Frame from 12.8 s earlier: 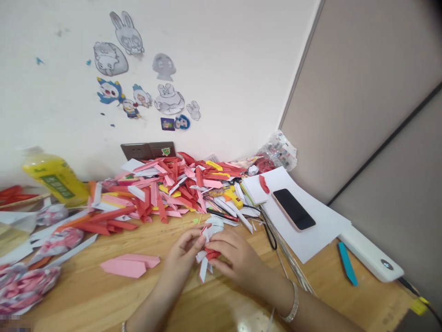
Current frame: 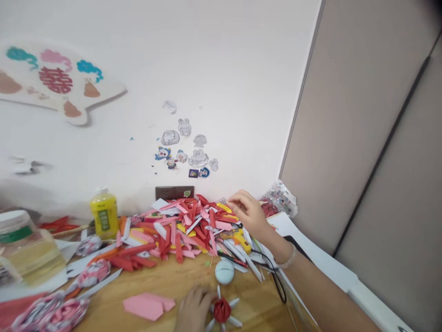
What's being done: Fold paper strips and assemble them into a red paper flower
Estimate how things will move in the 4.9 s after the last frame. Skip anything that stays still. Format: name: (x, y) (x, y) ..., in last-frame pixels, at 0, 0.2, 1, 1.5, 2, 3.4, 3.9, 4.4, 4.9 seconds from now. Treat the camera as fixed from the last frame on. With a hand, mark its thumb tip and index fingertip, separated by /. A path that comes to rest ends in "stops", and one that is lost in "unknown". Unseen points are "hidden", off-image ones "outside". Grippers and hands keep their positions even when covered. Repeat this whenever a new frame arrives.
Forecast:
wooden skewer: hidden (261, 264) (271, 313) (282, 328) (277, 310) (262, 306) (257, 300) (258, 302) (265, 305)
left hand: (218, 331)/(220, 297) (220, 323)/(222, 301) (218, 313)/(217, 302) (221, 318)/(222, 299) (210, 298)/(211, 277) (210, 298)/(215, 290) (212, 293)/(215, 298) (219, 299)/(217, 302) (219, 300)/(218, 304)
right hand: (230, 202)/(227, 203) (230, 258)/(226, 260) (233, 290)/(225, 293) (236, 295)/(230, 297) (233, 283)/(231, 294) (225, 305)/(222, 308) (222, 314)/(221, 313) (224, 314)/(222, 322) (225, 320)/(220, 321)

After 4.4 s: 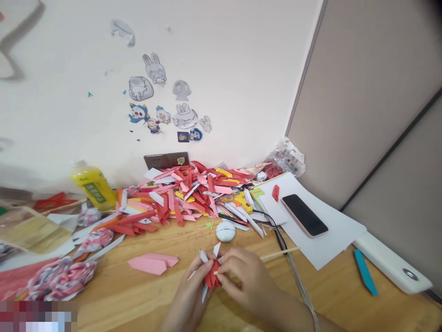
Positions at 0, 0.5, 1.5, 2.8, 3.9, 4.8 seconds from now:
right hand: (221, 273)/(220, 279) (222, 279)/(219, 277) (220, 273)/(219, 277) (223, 270)/(225, 278) (224, 270)/(224, 277) (224, 269)/(222, 269)

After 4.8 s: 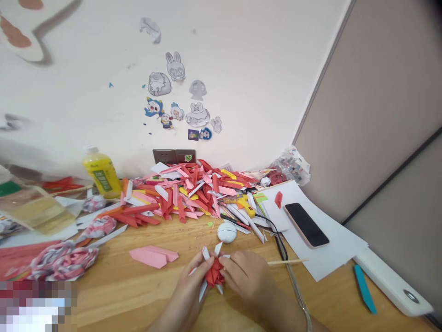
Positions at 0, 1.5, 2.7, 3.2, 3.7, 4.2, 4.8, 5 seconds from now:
left hand: (217, 257)/(217, 255) (214, 257)/(215, 257) (213, 259)/(215, 260) (216, 261)/(216, 266) (218, 260)/(218, 264) (218, 260)/(219, 261) (219, 261)/(218, 263) (219, 261)/(218, 259)
right hand: (225, 268)/(222, 269) (225, 269)/(223, 272) (228, 274)/(222, 277) (227, 275)/(223, 280) (225, 273)/(222, 278) (227, 269)/(226, 277) (226, 270)/(222, 272) (225, 271)/(222, 271)

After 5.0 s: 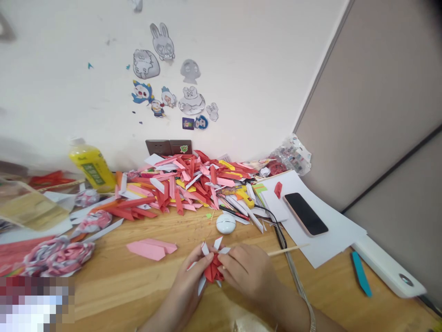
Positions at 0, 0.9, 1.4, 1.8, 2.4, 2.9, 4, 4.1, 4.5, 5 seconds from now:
red and white paper flower: (213, 267) (215, 267) (214, 266) (213, 266) (214, 268) (213, 266) (212, 267) (209, 263) (214, 250) (219, 245)
left hand: (217, 254)/(217, 251) (218, 252)/(218, 252) (218, 252)/(217, 252) (217, 253)/(217, 251) (217, 252)/(217, 252) (218, 253)/(217, 252) (214, 251)/(215, 248) (209, 247)/(211, 245) (205, 247)/(211, 234) (193, 237)/(214, 236)
right hand: (224, 263)/(221, 263) (225, 262)/(220, 261) (224, 262)/(221, 264) (223, 264)/(217, 257) (222, 264)/(218, 260) (223, 267)/(220, 268) (223, 265)/(217, 256) (225, 265)/(218, 254) (224, 261)/(223, 261) (233, 246)/(231, 254)

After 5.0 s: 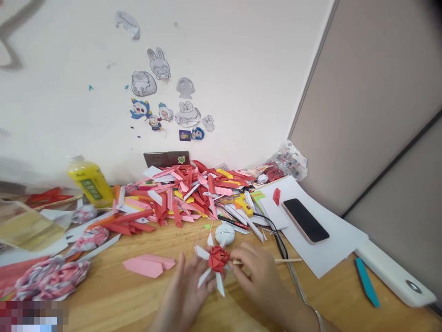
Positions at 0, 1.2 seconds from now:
left hand: (191, 251)/(212, 249) (205, 267)/(209, 255)
right hand: (233, 259)/(230, 267) (231, 268)/(229, 273)

